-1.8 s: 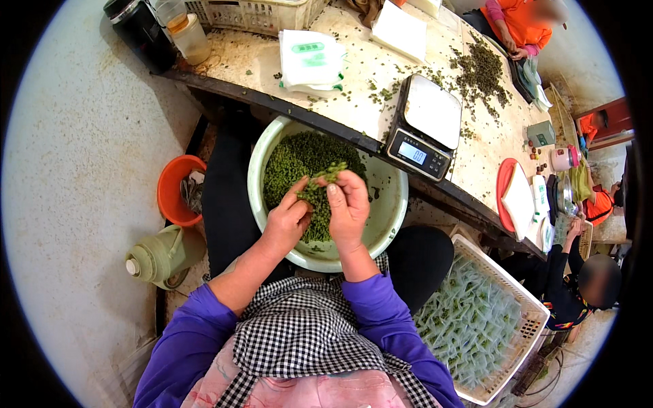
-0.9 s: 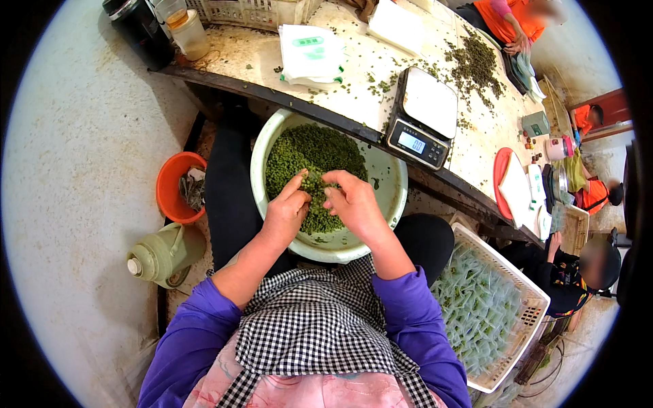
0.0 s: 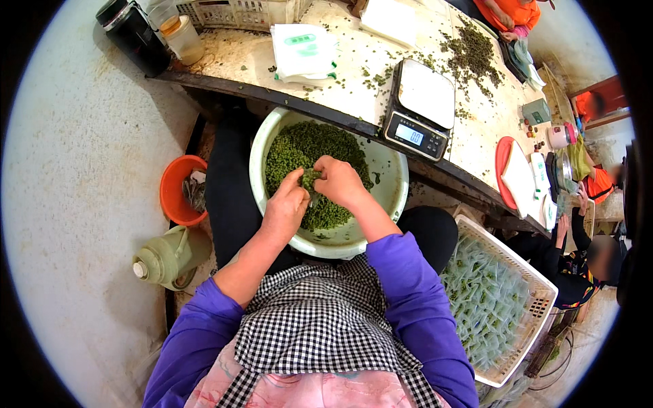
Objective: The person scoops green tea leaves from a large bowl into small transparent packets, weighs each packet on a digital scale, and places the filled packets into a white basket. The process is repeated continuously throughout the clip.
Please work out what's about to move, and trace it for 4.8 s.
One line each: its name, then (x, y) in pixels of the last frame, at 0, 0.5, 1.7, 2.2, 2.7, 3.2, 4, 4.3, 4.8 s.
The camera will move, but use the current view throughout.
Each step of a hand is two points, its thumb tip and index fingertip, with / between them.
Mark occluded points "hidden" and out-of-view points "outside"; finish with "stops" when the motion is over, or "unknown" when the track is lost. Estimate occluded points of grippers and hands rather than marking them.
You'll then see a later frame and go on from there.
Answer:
small transparent packet: (313, 190) (318, 193) (321, 195) (323, 185) (331, 181) (333, 198) (434, 84) (428, 86) (428, 86)
left hand: (304, 201)/(303, 196) (308, 201)/(312, 195) (313, 191)/(313, 184) (305, 194)/(318, 173) (314, 175)/(320, 173) (318, 187)/(320, 185) (313, 171)/(316, 168) (328, 179)/(329, 178) (343, 170)/(342, 168)
right hand: (318, 186)/(319, 169) (325, 186)/(324, 177) (329, 180)/(330, 178) (335, 176)/(334, 177) (366, 176)/(366, 178) (354, 203)/(358, 189) (447, 97)/(448, 95) (433, 129)/(435, 123) (437, 153)/(438, 148)

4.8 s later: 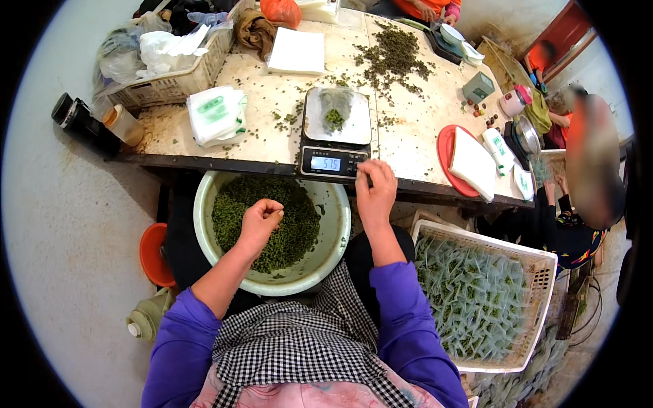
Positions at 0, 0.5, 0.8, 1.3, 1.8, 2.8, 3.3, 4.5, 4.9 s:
small sprig of green tea leaves: hidden hidden hidden hidden hidden hidden (348, 123) (314, 203) (331, 188)
left hand: (281, 212)/(280, 210) (283, 213)/(283, 210) (285, 211)/(286, 208) (280, 200)/(294, 198) (284, 211)/(290, 213) (283, 216)/(287, 218) (288, 219)/(290, 214) (305, 203)/(305, 198) (291, 191)/(292, 190)
right hand: (363, 172)/(362, 167) (338, 124)/(339, 124) (347, 136)/(350, 134) (307, 204)/(312, 199) (345, 120)/(346, 122) (352, 135)/(350, 130) (353, 132)/(354, 137) (322, 211)/(325, 209) (338, 194)/(341, 197)

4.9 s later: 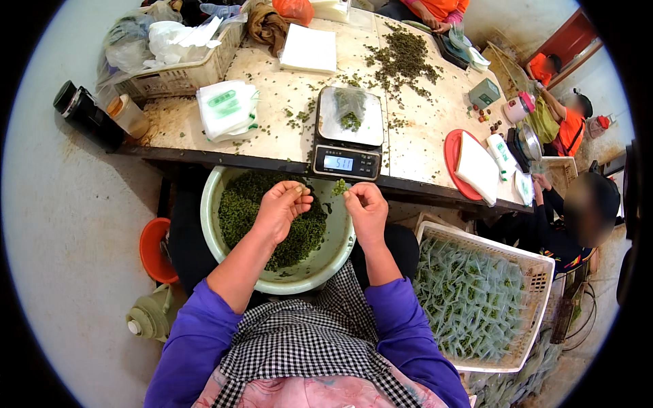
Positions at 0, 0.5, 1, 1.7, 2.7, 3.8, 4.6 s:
small transparent packet: (350, 109) (350, 109) (350, 109) (350, 109) (350, 109) (347, 115) (308, 238)
small sprig of green tea leaves: (340, 188) (363, 199) (343, 201) (328, 222) hidden hidden hidden
left hand: (300, 190)/(301, 189) (331, 145)/(335, 144) (335, 201)/(337, 194) (319, 191)/(320, 189) (276, 208)/(279, 202) (278, 209)/(275, 194) (297, 247)/(297, 220)
right hand: (347, 194)/(350, 197) (367, 206)/(369, 208) (347, 211)/(350, 211) (335, 226)/(339, 225) (352, 230)/(352, 227) (362, 118)/(362, 107) (308, 267)/(316, 233)

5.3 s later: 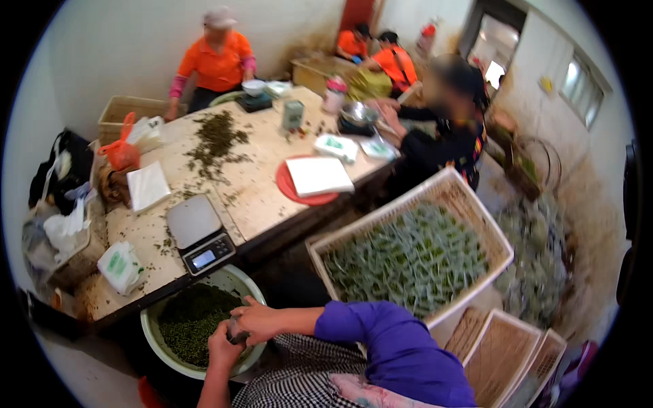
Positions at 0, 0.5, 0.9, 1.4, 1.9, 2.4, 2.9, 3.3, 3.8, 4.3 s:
small transparent packet: (236, 330) (354, 236) (445, 195) hidden hidden hidden hidden hidden hidden hidden
small transparent packet: (120, 265) (120, 265) (120, 265) (120, 265) (119, 268) (117, 269) (195, 314) (165, 339) (166, 345) (188, 342)
handful of green tea leaves: hidden hidden hidden hidden hidden hidden hidden hidden (179, 328) (185, 306)
left hand: (243, 337)/(229, 322) (253, 301)/(242, 276) (236, 304)/(233, 285) (230, 299)/(228, 291) (126, 285)/(123, 280) (130, 278)/(126, 280) (207, 339)/(200, 331) (166, 352)/(162, 352) (166, 358)/(161, 356) (191, 352)/(185, 350)
right hand: (251, 340)/(240, 334) (358, 242)/(355, 240) (448, 196)/(446, 196) (435, 201)/(439, 199) (254, 210)/(254, 207) (133, 266)/(130, 246) (205, 312)/(206, 310) (186, 312)/(188, 295) (185, 345)/(173, 326) (188, 311)/(186, 299)

